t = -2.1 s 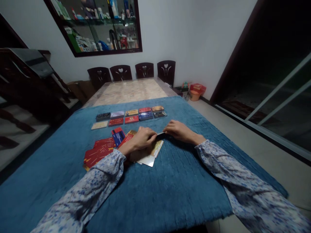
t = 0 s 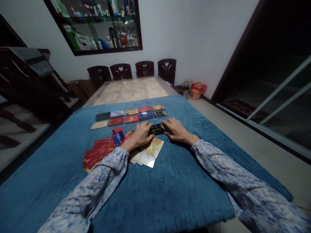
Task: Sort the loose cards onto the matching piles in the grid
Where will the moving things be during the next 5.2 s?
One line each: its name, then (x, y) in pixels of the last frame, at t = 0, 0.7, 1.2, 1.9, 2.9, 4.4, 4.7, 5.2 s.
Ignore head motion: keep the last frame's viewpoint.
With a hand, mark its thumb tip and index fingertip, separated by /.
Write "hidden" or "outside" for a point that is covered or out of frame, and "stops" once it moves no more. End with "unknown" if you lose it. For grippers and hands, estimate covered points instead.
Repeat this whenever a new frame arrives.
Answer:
black card with pale yellow back: (157, 129) (159, 129) (160, 127) (161, 115) (160, 112) (161, 112) (161, 113) (159, 114)
left hand: (153, 135)/(153, 128) (153, 135)/(154, 129) (155, 133)/(154, 128) (156, 121)/(157, 116) (156, 118)/(156, 114) (156, 118)/(157, 116) (155, 119)/(157, 118) (151, 126)/(154, 127)
right hand: (165, 132)/(160, 123) (167, 132)/(162, 125) (168, 131)/(164, 126) (168, 120)/(166, 116) (167, 117)/(164, 113) (168, 115)/(163, 112) (169, 116)/(166, 115) (167, 120)/(165, 122)

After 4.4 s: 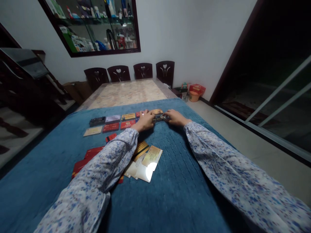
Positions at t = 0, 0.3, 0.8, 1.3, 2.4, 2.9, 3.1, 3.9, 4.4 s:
black card with pale yellow back: (152, 157) (152, 157) (152, 157) (152, 157) (155, 157) (159, 151) (160, 148) (160, 145) (160, 143)
left hand: (154, 123)/(155, 120) (153, 125)/(155, 123) (149, 132)/(152, 134) (148, 144)/(150, 144) (153, 163)/(151, 160) (156, 161)/(154, 157) (156, 157)/(154, 155) (156, 150)/(154, 152) (152, 143)/(153, 147)
right hand: (166, 120)/(162, 116) (168, 121)/(164, 120) (166, 126)/(164, 128) (162, 135)/(161, 137) (159, 159)/(150, 151) (162, 156)/(158, 146) (163, 154)/(159, 143) (164, 149)/(162, 144) (166, 141)/(164, 142)

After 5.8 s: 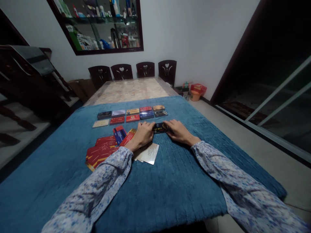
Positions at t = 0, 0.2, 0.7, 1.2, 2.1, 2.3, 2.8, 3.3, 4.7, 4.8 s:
black card with pale yellow back: (160, 127) (160, 128) (160, 128) (161, 128) (162, 122) (162, 118) (162, 113) stops
left hand: (151, 131)/(155, 125) (153, 132)/(155, 125) (155, 134)/(155, 126) (155, 134)/(154, 129) (156, 127)/(156, 123) (156, 124)/(156, 120) (157, 118)/(157, 112) (156, 117)/(157, 112) (153, 117)/(155, 117) (152, 116)/(154, 117)
right hand: (167, 131)/(162, 123) (167, 132)/(162, 122) (167, 132)/(163, 124) (167, 133)/(163, 125) (168, 126)/(166, 122) (168, 123)/(166, 118) (167, 117)/(166, 113) stops

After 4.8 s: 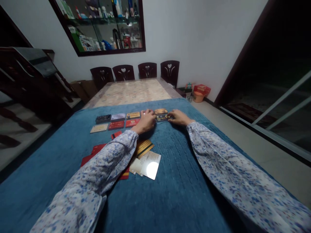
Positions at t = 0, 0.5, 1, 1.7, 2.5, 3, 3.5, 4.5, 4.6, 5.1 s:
gold card with black stripe: (144, 148) (144, 148) (144, 148) (144, 146) (143, 146) (143, 146) (144, 146) (144, 141) stops
left hand: (154, 121)/(156, 122) (148, 129)/(152, 131) (144, 139)/(146, 139) (142, 153)/(142, 150) (143, 156)/(141, 151) (143, 152)/(142, 151) (138, 146)/(140, 149) (135, 147)/(141, 137) stops
right hand: (169, 120)/(167, 117) (169, 121)/(167, 123) (163, 132)/(160, 132) (153, 146)/(145, 140) (152, 147)/(145, 143) (152, 145)/(146, 143) (153, 139)/(149, 140) (153, 143)/(146, 135) stops

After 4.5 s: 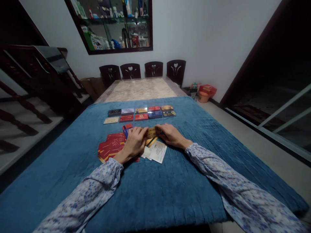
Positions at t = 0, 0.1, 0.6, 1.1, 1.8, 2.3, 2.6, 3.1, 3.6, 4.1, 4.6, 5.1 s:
gold card with black stripe: (152, 132) (152, 132) (152, 132) (152, 133) (152, 132) (154, 132) (156, 130) (161, 122) (166, 111) (169, 107) stops
left hand: (144, 138)/(148, 129) (144, 138)/(148, 128) (144, 138)/(147, 129) (146, 140)/(148, 130) (147, 139)/(148, 131) (148, 139)/(149, 132) (150, 136)/(150, 130) (154, 127)/(154, 123) (160, 117)/(160, 113) (163, 112)/(163, 111) stops
right hand: (159, 135)/(154, 128) (159, 135)/(154, 128) (158, 134)/(153, 126) (159, 136)/(154, 126) (161, 136)/(156, 127) (161, 136)/(157, 128) (164, 134)/(159, 127) (167, 126)/(163, 120) (174, 116)/(171, 113) (175, 111)/(172, 109) stops

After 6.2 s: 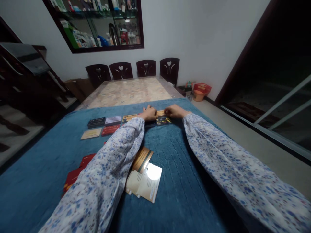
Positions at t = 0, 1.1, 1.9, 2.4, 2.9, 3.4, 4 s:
gold card with black stripe: (142, 159) (142, 159) (142, 159) (141, 155) (142, 156) (150, 150) (156, 146)
left hand: (157, 117)/(156, 117) (145, 122)/(147, 122) (133, 148)/(134, 151) (137, 164)/(137, 162) (140, 167)/(140, 162) (144, 160)/(146, 156) (151, 152)/(150, 150)
right hand: (168, 115)/(164, 114) (164, 120)/(163, 122) (154, 138)/(152, 140) (152, 153)/(142, 147) (151, 155)/(142, 149) (158, 151)/(151, 144) (161, 151)/(158, 143)

